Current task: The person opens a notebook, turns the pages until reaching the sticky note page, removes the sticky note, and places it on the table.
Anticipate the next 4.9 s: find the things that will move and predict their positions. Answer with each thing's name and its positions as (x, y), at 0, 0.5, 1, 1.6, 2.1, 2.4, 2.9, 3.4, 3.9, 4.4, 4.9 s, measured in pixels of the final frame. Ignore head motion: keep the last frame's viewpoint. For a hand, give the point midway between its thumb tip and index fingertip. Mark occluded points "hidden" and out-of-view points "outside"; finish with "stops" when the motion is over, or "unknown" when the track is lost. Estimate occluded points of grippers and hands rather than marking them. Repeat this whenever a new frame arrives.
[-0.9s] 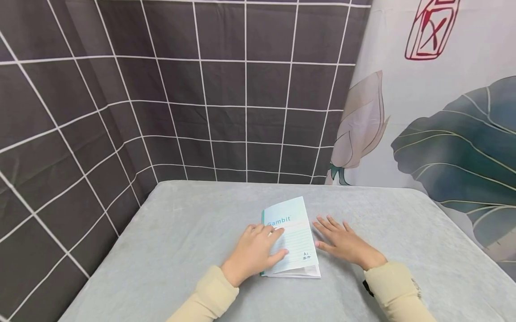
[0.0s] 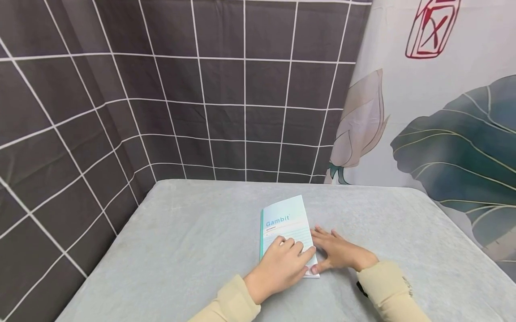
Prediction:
light blue notebook: (288, 237) (287, 237) (285, 240) (281, 240) (270, 238) (264, 238) stops
left hand: (315, 259) (310, 255) (286, 235) (258, 220) (236, 214) (226, 212) (222, 217) (220, 221) (220, 222) (221, 222) (223, 211)

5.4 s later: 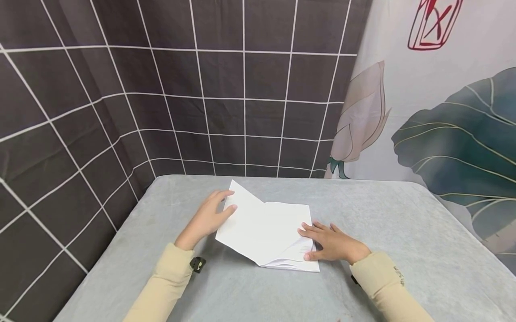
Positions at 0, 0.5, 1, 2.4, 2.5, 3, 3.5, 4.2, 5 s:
left hand: (237, 201) (262, 216) (287, 243) (286, 254) (286, 253) (287, 239) (263, 214) (237, 207) (225, 211)

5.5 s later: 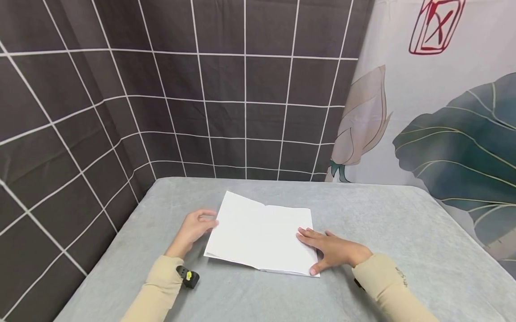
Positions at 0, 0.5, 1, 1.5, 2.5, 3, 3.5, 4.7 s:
left hand: (218, 220) (216, 224) (217, 225) (217, 225) (216, 221) (231, 215) (277, 246) (287, 258)

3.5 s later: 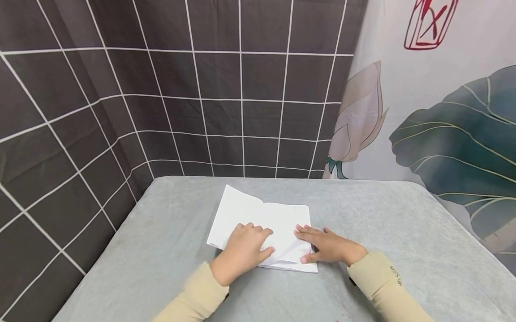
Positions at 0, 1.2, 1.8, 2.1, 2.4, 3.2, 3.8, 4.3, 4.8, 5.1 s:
left hand: (275, 242) (285, 254) (280, 245) (267, 242) (255, 219) (234, 207) (224, 211) (220, 215) stops
right hand: (302, 248) (301, 247) (308, 239) (309, 239) (307, 240) (303, 243) (305, 251) unknown

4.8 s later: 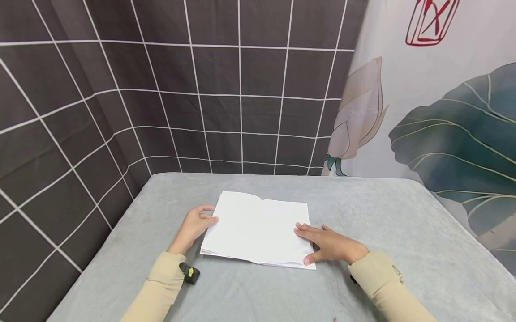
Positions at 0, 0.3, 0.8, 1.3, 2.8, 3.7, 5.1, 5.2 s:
left hand: (217, 216) (215, 215) (216, 208) (259, 226) (292, 258) (277, 232) (223, 209) (222, 210)

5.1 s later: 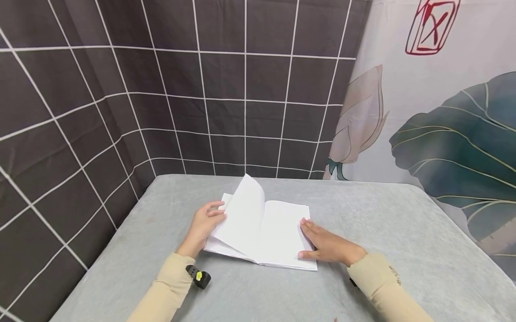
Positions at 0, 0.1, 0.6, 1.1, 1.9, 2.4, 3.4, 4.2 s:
left hand: (226, 210) (225, 211) (219, 214) (216, 219) (216, 222) (216, 222) (224, 214) (281, 241)

